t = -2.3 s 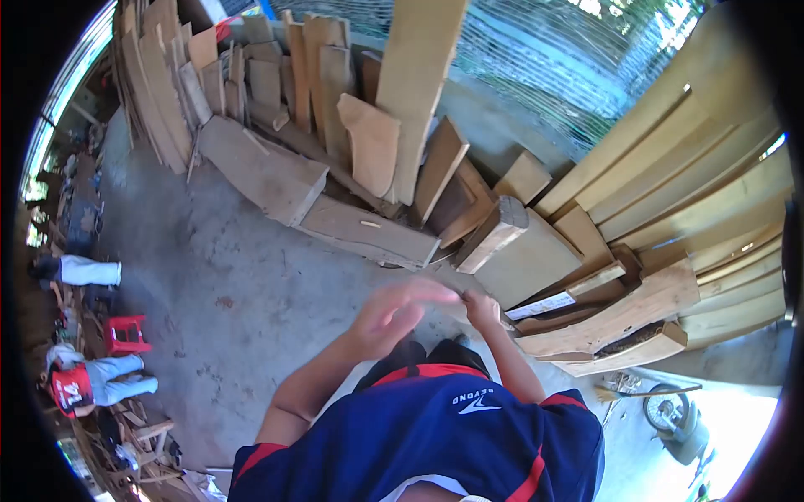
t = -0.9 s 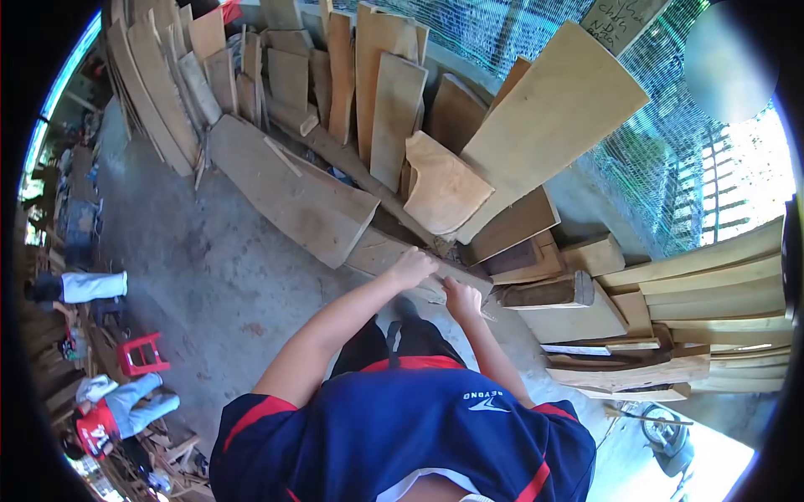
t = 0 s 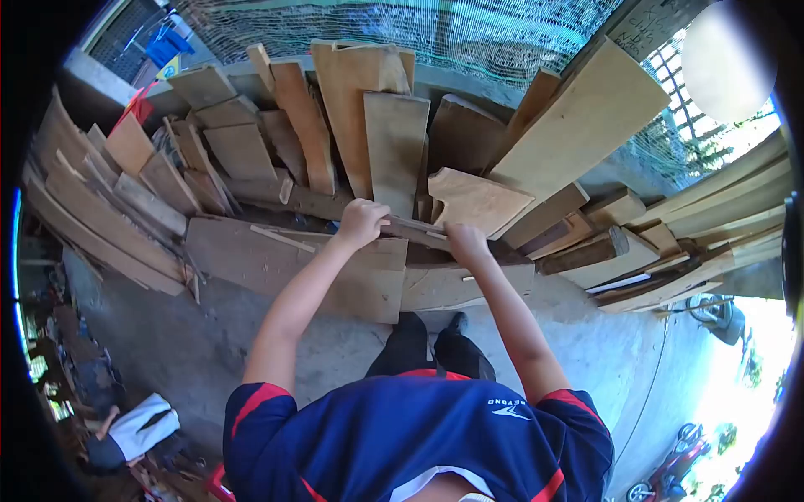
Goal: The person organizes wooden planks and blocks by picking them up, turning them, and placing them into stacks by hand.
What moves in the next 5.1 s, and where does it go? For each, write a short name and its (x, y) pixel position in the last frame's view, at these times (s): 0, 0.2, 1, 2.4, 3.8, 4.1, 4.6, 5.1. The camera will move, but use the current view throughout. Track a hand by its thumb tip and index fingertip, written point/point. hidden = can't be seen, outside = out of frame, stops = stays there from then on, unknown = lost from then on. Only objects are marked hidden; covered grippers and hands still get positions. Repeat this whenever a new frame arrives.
left hand: (389, 221)/(385, 216) (378, 213)/(376, 212) (379, 201)/(379, 202) (360, 357)/(358, 356) (558, 322)/(557, 323) (597, 328)/(594, 327) (591, 326)/(586, 325) (614, 336)/(610, 337)
right hand: (450, 238)/(450, 232) (431, 236)/(428, 228) (461, 277)/(468, 268) (453, 322)/(454, 319) (584, 384)/(582, 384) (603, 377)/(601, 377) (645, 325)/(641, 325) (683, 264)/(690, 254)

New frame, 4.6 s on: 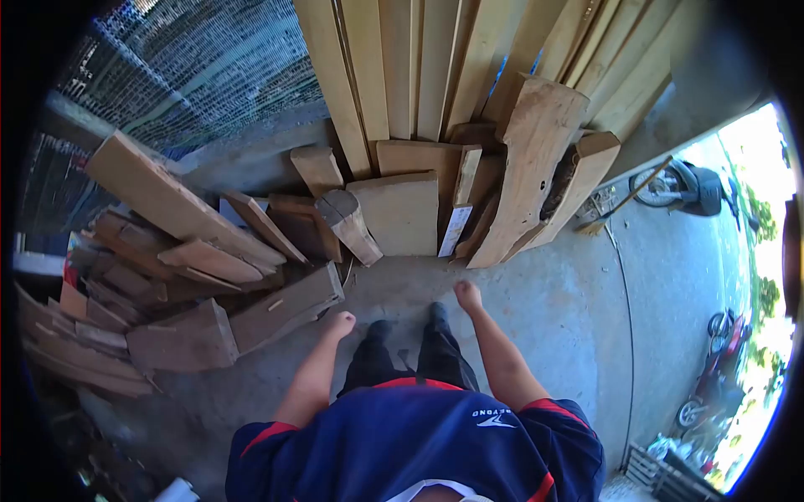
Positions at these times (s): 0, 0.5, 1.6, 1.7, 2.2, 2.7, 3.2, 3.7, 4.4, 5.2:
narrow pale wooden beam: (465, 179) (463, 188) (460, 208) (462, 206) (457, 211) (482, 244) (462, 262) (452, 261) (413, 271) (244, 296)
white printed flat strip: (454, 231) (454, 231) (436, 255) (402, 272) stops
left hand: (353, 318)/(351, 319) (396, 319)/(396, 321) (465, 187)/(470, 181) (467, 182)/(472, 175) (462, 195)/(460, 187) (486, 232)/(484, 223) (436, 279)/(419, 267) (395, 364)/(386, 363) (345, 394)/(342, 393) (301, 434)/(302, 435)
right hand: (457, 283)/(457, 283) (468, 166)/(469, 143) (467, 250)/(472, 243) (449, 260)/(454, 256) (452, 264)/(462, 253) (484, 238)/(471, 234) (442, 252)/(452, 247) (435, 253)/(445, 248) (378, 292)/(385, 278) (194, 331)/(202, 323)

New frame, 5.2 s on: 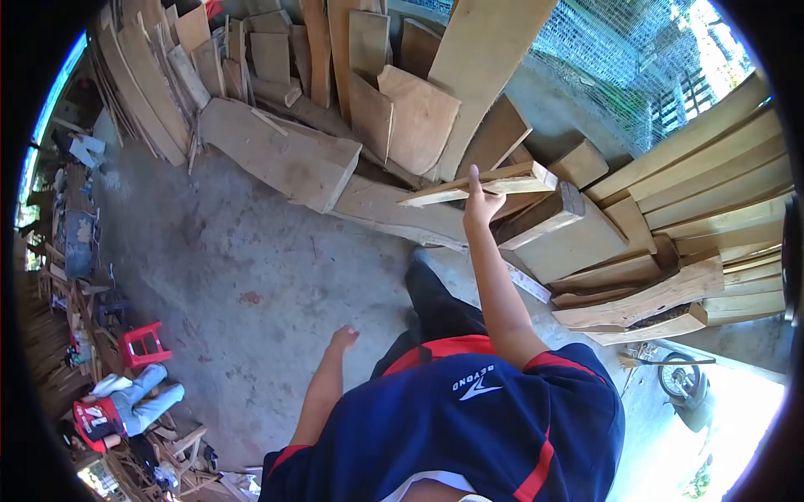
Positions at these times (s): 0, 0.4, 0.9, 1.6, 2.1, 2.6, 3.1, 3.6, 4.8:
narrow pale wooden beam: (484, 186) (457, 179) (452, 161) (463, 132) (472, 165) (474, 144) (483, 140) stops
left hand: (359, 334)/(353, 335) (413, 182)/(402, 169) (451, 113)/(442, 108) (457, 86)/(454, 80) (473, 129)/(473, 125) (487, 107)/(490, 94) (416, 194)/(416, 190) (366, 245)/(357, 250) (416, 348)/(411, 346)
right hand: (475, 169)/(483, 172) (440, 147)/(451, 149) (430, 132)/(436, 131) (445, 99)/(452, 100) (461, 182)/(486, 187) (458, 280)/(459, 288) (474, 255)/(478, 260) (469, 265)/(471, 266) (472, 383)/(483, 385)

